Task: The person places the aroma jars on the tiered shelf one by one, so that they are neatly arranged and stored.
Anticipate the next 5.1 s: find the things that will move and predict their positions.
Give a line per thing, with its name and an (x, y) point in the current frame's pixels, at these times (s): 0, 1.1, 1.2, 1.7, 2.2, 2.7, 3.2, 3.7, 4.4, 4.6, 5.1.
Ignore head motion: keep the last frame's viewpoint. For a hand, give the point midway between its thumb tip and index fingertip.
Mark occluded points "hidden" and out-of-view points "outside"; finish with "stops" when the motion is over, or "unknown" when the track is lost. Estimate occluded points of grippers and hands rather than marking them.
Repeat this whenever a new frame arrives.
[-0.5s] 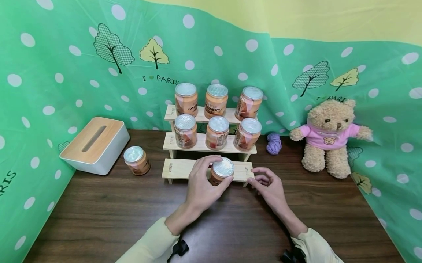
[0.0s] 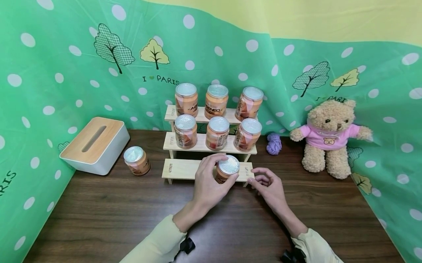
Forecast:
orange aroma jar with silver lid: (226, 169) (233, 164) stops
left hand: (240, 167) (241, 162) (242, 162) (244, 159) (241, 159) (240, 164) (221, 171) (193, 169) (147, 151) (141, 149) (140, 151)

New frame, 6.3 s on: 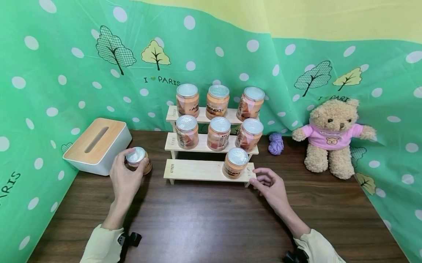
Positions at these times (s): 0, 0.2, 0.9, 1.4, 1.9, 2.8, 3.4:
orange aroma jar with silver lid: (138, 161) (139, 162) (143, 159) (158, 163) (173, 169) (184, 170) (191, 166)
left hand: (144, 156) (144, 155) (149, 152) (166, 158) (182, 165) (192, 165) (195, 162)

